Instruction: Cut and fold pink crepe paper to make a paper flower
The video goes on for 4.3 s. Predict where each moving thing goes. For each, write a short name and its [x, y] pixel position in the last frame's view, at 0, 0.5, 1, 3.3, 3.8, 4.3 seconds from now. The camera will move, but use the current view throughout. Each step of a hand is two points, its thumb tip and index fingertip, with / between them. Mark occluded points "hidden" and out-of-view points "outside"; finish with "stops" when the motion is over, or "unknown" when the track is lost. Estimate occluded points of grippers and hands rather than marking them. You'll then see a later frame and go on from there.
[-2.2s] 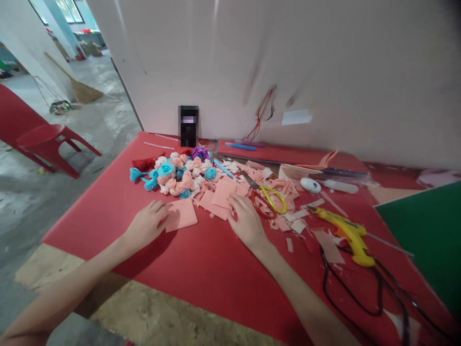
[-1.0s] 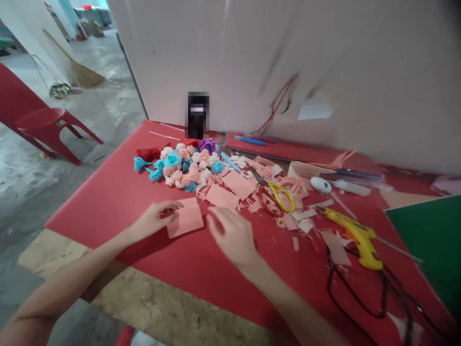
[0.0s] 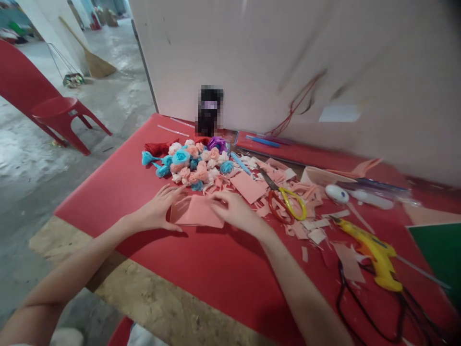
pink crepe paper sheet: [202, 211] [191, 211] [186, 207] [196, 217] [251, 234] [287, 253]
left hand: [184, 231]/[188, 189] [182, 231]/[189, 195] [178, 223]/[179, 195] [186, 217]/[185, 213] [226, 219]/[210, 212] [264, 220]/[250, 222]
right hand: [212, 201]/[206, 204] [211, 199]/[204, 197] [197, 219]/[193, 207] unknown

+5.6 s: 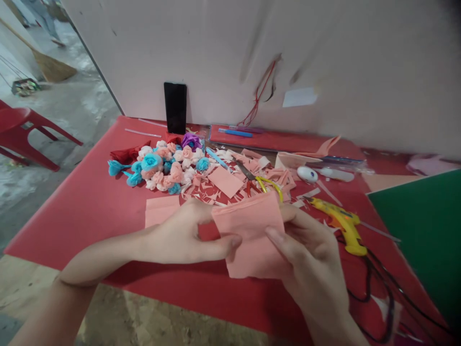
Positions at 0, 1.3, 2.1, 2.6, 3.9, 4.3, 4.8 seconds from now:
pink crepe paper sheet: [252, 236] [239, 246] [235, 236] [236, 217] [253, 230] [252, 230] [242, 229]
left hand: [240, 239]/[232, 256] [232, 218]/[204, 237] [234, 217]/[211, 235] [226, 193]/[216, 204] [207, 217]/[232, 240] [200, 218]/[223, 250] [196, 202]/[226, 220]
right hand: [263, 223]/[263, 235] [260, 227]/[246, 221] [247, 224]/[246, 223] [245, 219]/[242, 227] [294, 224]/[286, 244] [290, 224]/[293, 257] [272, 223]/[287, 248]

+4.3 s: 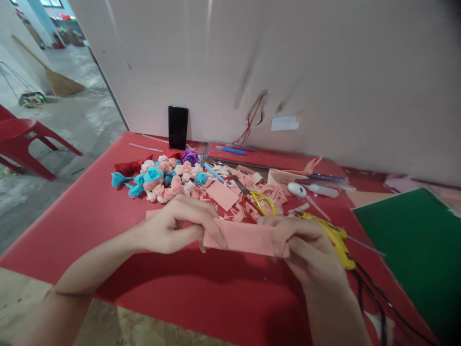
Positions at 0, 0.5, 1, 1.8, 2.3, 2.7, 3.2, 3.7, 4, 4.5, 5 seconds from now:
pink crepe paper sheet: [245, 237] [237, 237] [212, 253] [221, 256] [220, 248] [239, 245] [228, 257] [238, 249] [271, 249] [239, 235] [236, 249]
left hand: [200, 226]/[221, 254] [197, 212]/[223, 228] [229, 246]/[207, 250] [235, 249]/[215, 253] [237, 244]/[214, 247] [235, 248]/[213, 255] [235, 253]/[238, 269] [239, 265]/[239, 287] [224, 242]/[222, 258] [255, 254]/[244, 293] [260, 262]/[248, 300]
right hand: [276, 232]/[279, 261] [262, 231]/[276, 255] [230, 243]/[249, 261] [223, 242]/[240, 254] [241, 218]/[244, 233] [243, 230]/[251, 241] [233, 240]/[243, 252] [235, 227]/[245, 239] [269, 221]/[276, 232] unknown

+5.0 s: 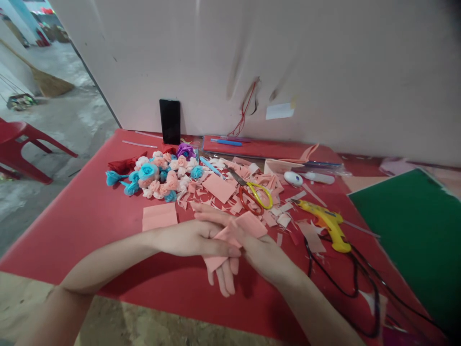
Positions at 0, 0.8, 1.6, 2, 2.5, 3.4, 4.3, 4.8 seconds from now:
pink crepe paper sheet: [230, 238] [242, 236] [223, 252] [222, 260] [225, 221] [232, 218] [240, 238] [228, 221]
left hand: [253, 250]/[243, 287] [209, 230]/[223, 229] [219, 250]/[236, 260] [220, 255]/[229, 266] [226, 228]/[223, 230] [225, 222]/[227, 222] [220, 233]/[218, 237] [228, 221]/[222, 220]
right hand: [225, 217]/[195, 218] [251, 199]/[244, 212] [229, 213]/[227, 229] [224, 222]/[222, 239] [239, 220]/[216, 214] [244, 217]/[220, 208] [250, 233]/[239, 224] [234, 226]/[224, 218]

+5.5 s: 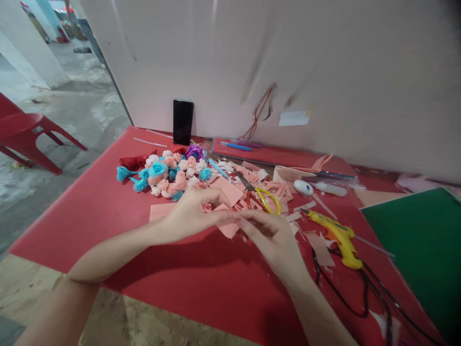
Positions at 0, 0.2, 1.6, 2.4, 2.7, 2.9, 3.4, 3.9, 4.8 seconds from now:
pink crepe paper sheet: [229, 225] [229, 229] [231, 234] [231, 216] [225, 221] [230, 218] [235, 226] [239, 222] [224, 189]
left hand: [239, 213]/[226, 217] [236, 215]/[215, 225] [239, 215]/[203, 224] [236, 198]/[249, 210] [231, 203]/[226, 228] [232, 202]/[219, 221] [239, 219]/[223, 236] [240, 231]/[234, 250] [232, 194]/[224, 207]
right hand: [237, 218]/[228, 225] [235, 221]/[228, 225] [237, 228]/[242, 235] [237, 217]/[237, 224] [228, 223]/[232, 236] [232, 220]/[235, 233] [242, 217]/[240, 239] [247, 212]/[239, 226] [260, 203]/[254, 192]

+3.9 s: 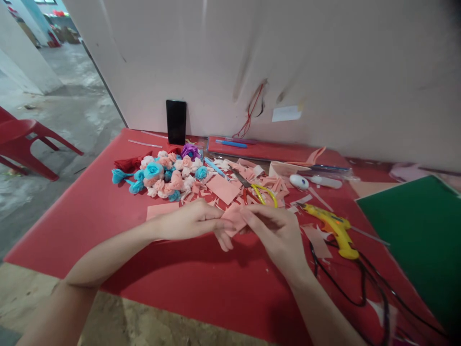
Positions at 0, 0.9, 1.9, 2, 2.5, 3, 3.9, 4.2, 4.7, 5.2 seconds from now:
pink crepe paper sheet: [233, 219] [216, 186] [202, 163] [203, 162] [197, 159] [201, 167] [208, 184] stops
scissors with yellow and red handles: [251, 188] [250, 189] [267, 185] [266, 180] [270, 192] [241, 219] [242, 223] [242, 222] [236, 223] [236, 220]
left hand: [234, 227]/[230, 247] [224, 191]/[218, 205] [202, 168]/[205, 175] [201, 168]/[208, 175] [196, 161]/[202, 166] unknown
right hand: [241, 209]/[234, 223] [256, 199]/[251, 189] [260, 186]/[262, 179] [264, 184]/[263, 176] [262, 197]/[240, 196] [237, 224]/[223, 238] [239, 228]/[221, 232] [239, 229]/[222, 234] [229, 235]/[214, 235] [228, 228]/[217, 234]

